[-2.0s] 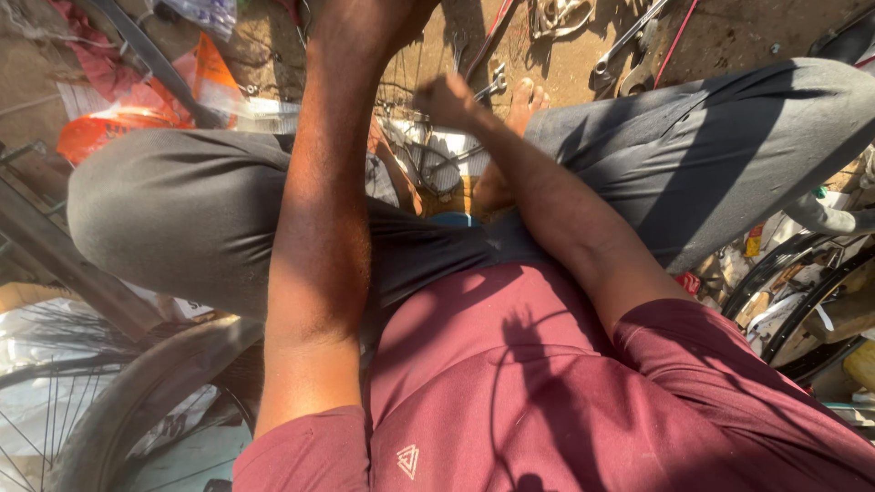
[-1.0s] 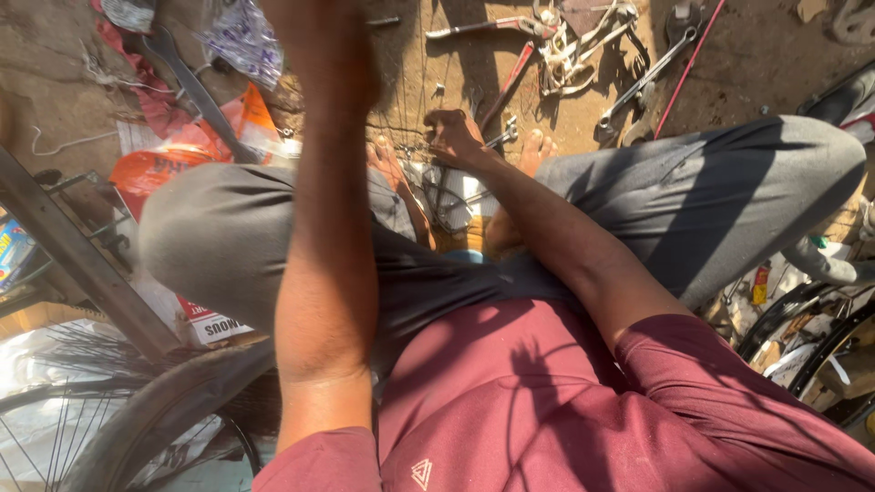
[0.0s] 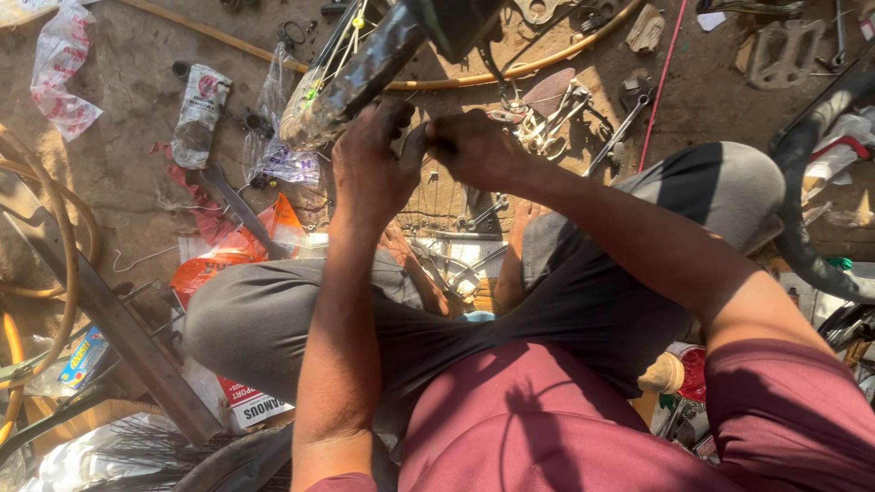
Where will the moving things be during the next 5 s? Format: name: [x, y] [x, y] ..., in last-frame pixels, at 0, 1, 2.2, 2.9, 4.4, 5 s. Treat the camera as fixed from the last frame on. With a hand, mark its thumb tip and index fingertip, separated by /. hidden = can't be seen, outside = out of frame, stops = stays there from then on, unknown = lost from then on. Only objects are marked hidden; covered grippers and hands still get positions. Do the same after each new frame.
green-handled screwdriver: hidden [361, 143] [373, 128] [386, 141] [344, 182] [374, 143]
bicycle with plastic-wrapped wheel: [410, 27] [422, 26] [434, 14] [447, 21] [434, 25] [456, 17]
left hand: [430, 128]/[413, 114] [378, 162]/[367, 144] [394, 143]/[367, 149] [396, 149]/[400, 176] [357, 154]/[371, 171] [387, 161]/[362, 169]
right hand: [436, 150]/[433, 141] [427, 62]/[417, 58] outside outside outside outside

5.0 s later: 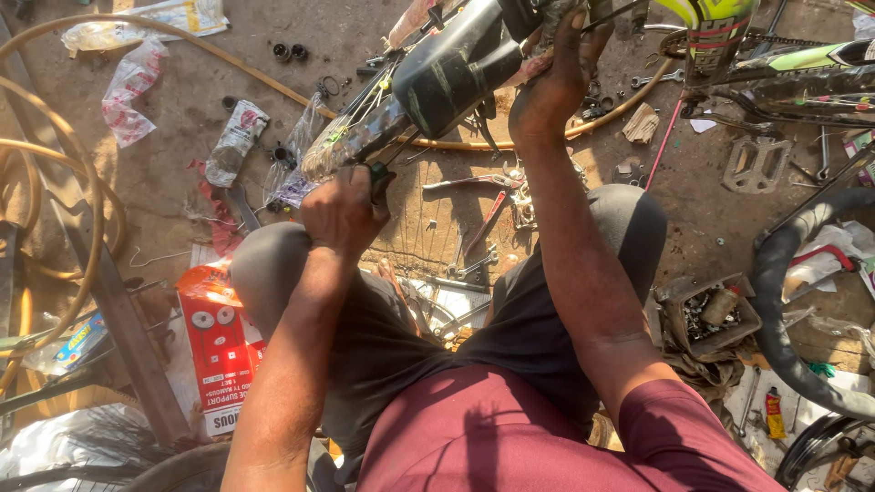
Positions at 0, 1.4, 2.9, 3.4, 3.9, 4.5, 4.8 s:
green-handled screwdriver: [381, 168] [380, 162] [391, 193] [433, 223] stops
bicycle with plastic-wrapped wheel: [454, 68] [447, 54] hidden hidden hidden [429, 63] [429, 54]
left hand: [386, 176]/[364, 180] [378, 173]/[367, 167] [394, 225]/[379, 224] [361, 182]/[371, 168] [343, 210]/[338, 210] [357, 208]/[342, 204] [365, 203]/[356, 201]

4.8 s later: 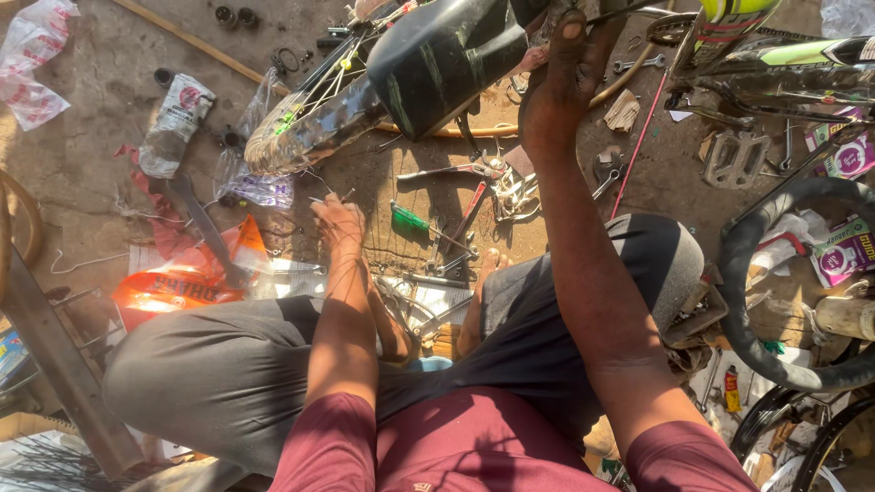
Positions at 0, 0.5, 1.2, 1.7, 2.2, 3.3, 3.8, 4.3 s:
bicycle with plastic-wrapped wheel: [444, 61] [452, 56] [431, 54] [431, 54] [432, 55] [421, 52] [432, 58] [431, 53]
small metal Allen key: [336, 200] [457, 144] hidden hidden hidden hidden hidden hidden
left hand: [347, 201]/[337, 198] [409, 147]/[415, 134] [410, 143]/[415, 124] [407, 141]/[410, 125] [405, 144]/[405, 125] [384, 143]/[396, 133] [403, 142]/[410, 127] [397, 146]/[410, 122]
right hand: [572, 31]/outside [572, 33]/outside [477, 132]/[497, 110] [447, 142]/[442, 147] [435, 101]/[429, 97] [420, 102]/[414, 111] [429, 98]/[424, 103] [433, 97]/[421, 103]

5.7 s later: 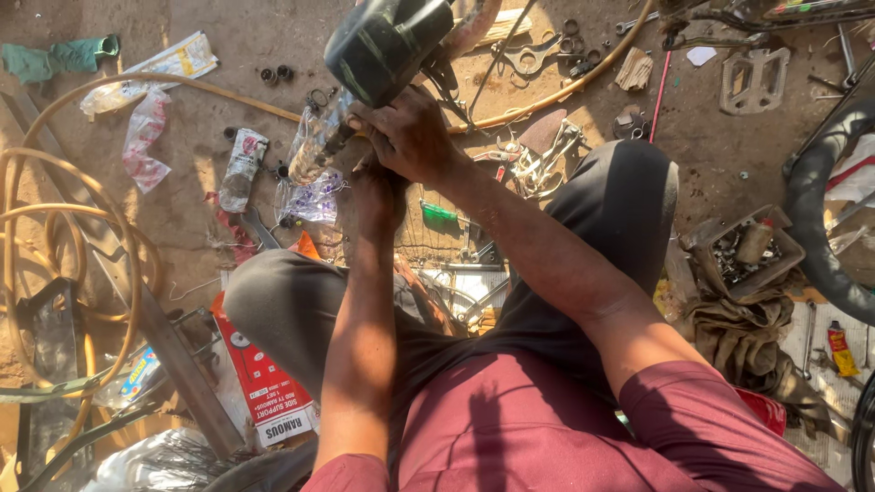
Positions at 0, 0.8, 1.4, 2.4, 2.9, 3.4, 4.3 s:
bicycle with plastic-wrapped wheel: [386, 45] [373, 32] [386, 46] [408, 44] [406, 55] [389, 63] [394, 35]
left hand: [413, 163]/[395, 145] [347, 118]/[346, 105] [354, 121]/[351, 115] [371, 150]/[368, 153] [393, 168]/[379, 146] [381, 126]/[381, 115] [384, 136]/[387, 117]
right hand: [350, 120]/[350, 107] [409, 138]/[410, 126] [388, 142]/[382, 127] [373, 129]/[372, 122] [376, 108]/[389, 102] [438, 79]/[441, 73] [448, 75]/[459, 35]

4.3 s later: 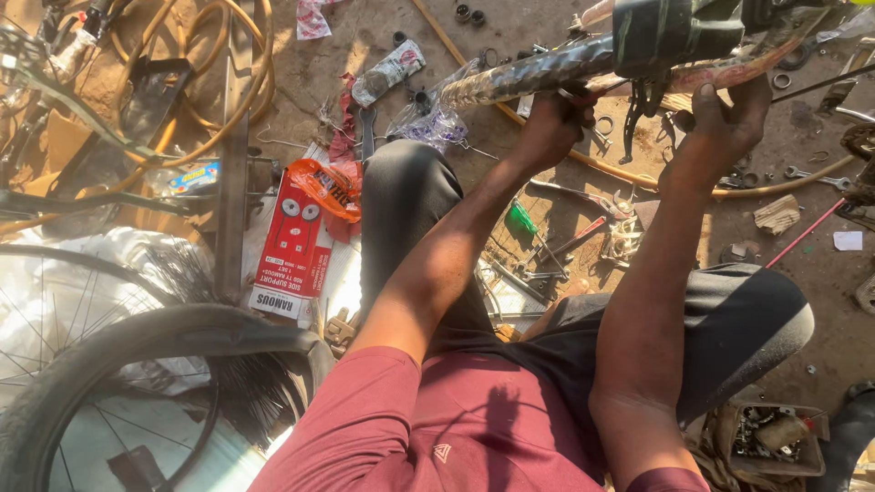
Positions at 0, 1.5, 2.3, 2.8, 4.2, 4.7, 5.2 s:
bicycle with plastic-wrapped wheel: [673, 30] [692, 45] [698, 40] [693, 41] [697, 44] [692, 42] [700, 46]
left hand: [582, 114]/[598, 99] [573, 103]/[578, 113] [583, 94]/[587, 124] [565, 116]/[575, 130] [577, 107]/[588, 103] [579, 103]/[588, 100] [579, 99]/[586, 96]
right hand: [701, 94]/[741, 65] [620, 99]/[608, 100] [629, 94]/[622, 93] [598, 77]/[603, 106] [597, 127]/[597, 113] [590, 124]/[595, 118] [616, 117]/[611, 112]

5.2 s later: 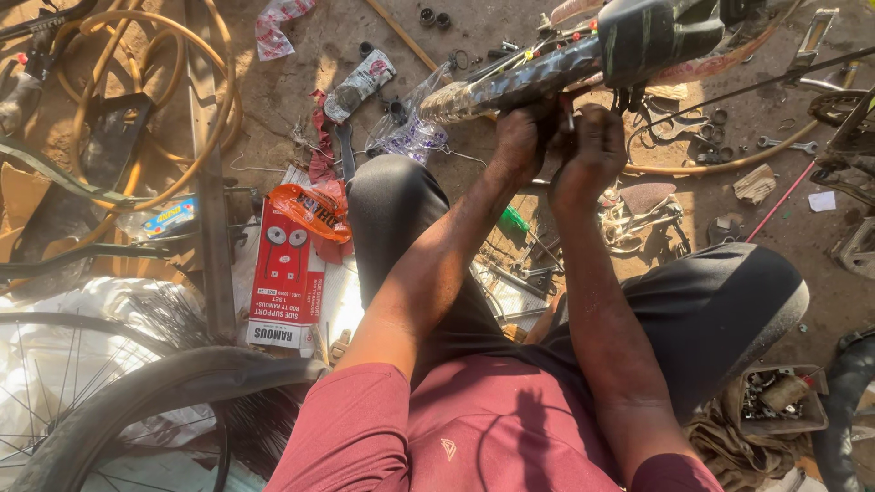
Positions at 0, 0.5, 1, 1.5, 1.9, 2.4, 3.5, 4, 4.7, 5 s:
bicycle with plastic-wrapped wheel: [660, 34] [663, 39] [650, 45] [644, 53] [650, 46] [655, 52] [657, 51] [658, 51] [650, 50] [647, 51]
small metal Allen key: [570, 120] [571, 122] [576, 126] [581, 130] [599, 122] hidden hidden hidden hidden hidden
left hand: [548, 96]/[554, 93] [556, 104]/[560, 101] [539, 136]/[534, 132] [564, 127]/[573, 131] [562, 148]/[554, 146] [579, 129]/[573, 111] [601, 95]/[609, 77] [601, 95]/[605, 79] [606, 90]/[611, 83] [613, 95]/[617, 87]
right hand: [588, 113]/[581, 108] [591, 91]/[582, 83] [600, 97]/[591, 91] [606, 87]/[589, 97] [618, 85]/[599, 92] [600, 100]/[592, 105] [624, 87]/[602, 95] [629, 87]/[604, 94] [624, 90]/[606, 95] [615, 92]/[602, 83]

